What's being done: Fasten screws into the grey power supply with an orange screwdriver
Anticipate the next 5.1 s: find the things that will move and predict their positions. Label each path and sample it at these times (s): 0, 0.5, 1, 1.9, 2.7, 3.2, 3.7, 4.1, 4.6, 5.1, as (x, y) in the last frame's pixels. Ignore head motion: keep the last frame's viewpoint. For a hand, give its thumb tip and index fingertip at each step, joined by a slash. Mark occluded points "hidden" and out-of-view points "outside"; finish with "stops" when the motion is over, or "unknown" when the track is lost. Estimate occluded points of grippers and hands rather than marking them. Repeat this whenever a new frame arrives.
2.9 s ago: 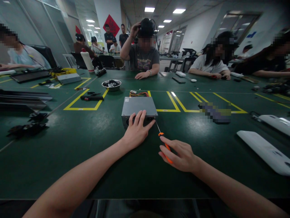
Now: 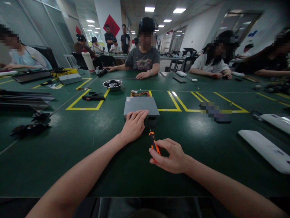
right hand: (153, 160)/(150, 152) (151, 163)/(145, 154) (151, 164)/(146, 154) (151, 165)/(150, 154) (150, 168)/(146, 156) (150, 169)/(145, 154) (151, 166)/(145, 154) (150, 165)/(151, 154) (150, 158)/(154, 153) (155, 155)/(157, 156)

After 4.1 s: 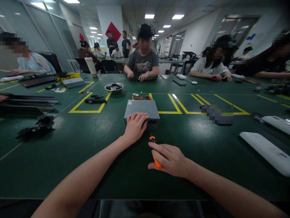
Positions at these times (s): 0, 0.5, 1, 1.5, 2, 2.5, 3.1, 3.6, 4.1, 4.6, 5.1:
orange and black screwdriver: (154, 145) (156, 146) (158, 148) (158, 146) (159, 145) (153, 146) (151, 145) (158, 143) (158, 145) (160, 145) (153, 147)
right hand: (151, 167)/(152, 156) (152, 160)/(155, 156) (156, 157)/(158, 158) (156, 155)/(157, 155) (156, 153)/(156, 152) (150, 166)/(150, 152) (153, 165)/(147, 157) (156, 154)/(157, 148) (155, 152)/(159, 147) (160, 147)/(162, 146) (152, 146)/(153, 148)

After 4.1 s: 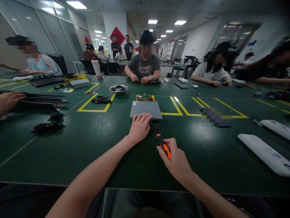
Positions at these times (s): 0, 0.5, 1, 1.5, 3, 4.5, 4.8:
orange and black screwdriver: (162, 142) (164, 141) (157, 144) (157, 144) (154, 145) (155, 143) (155, 142)
right hand: (159, 147)/(162, 143) (164, 142)/(166, 142) (157, 142)/(157, 144) (157, 142)/(153, 141) (155, 141)/(151, 140) stops

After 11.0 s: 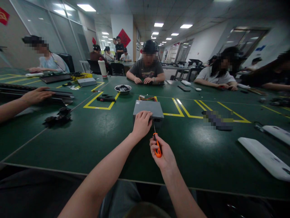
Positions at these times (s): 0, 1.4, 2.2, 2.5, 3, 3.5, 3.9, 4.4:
orange and black screwdriver: (156, 139) (158, 138) (167, 140) (167, 139) (165, 140) (163, 140) (165, 140) (168, 137)
right hand: (156, 137)/(155, 135) (158, 135)/(156, 134) (167, 138)/(165, 137) (166, 137)/(164, 136) (166, 138)/(161, 135) (165, 138)/(161, 135) (165, 138)/(163, 136) (164, 143)/(172, 135)

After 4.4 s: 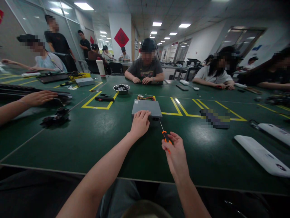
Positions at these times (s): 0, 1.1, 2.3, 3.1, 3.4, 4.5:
left hand: (147, 120)/(152, 114) (147, 120)/(152, 114) (152, 129)/(159, 123) (152, 129)/(161, 121) stops
right hand: (162, 141)/(170, 134) (165, 146)/(161, 143) (169, 142)/(166, 141) (167, 142)/(164, 141) stops

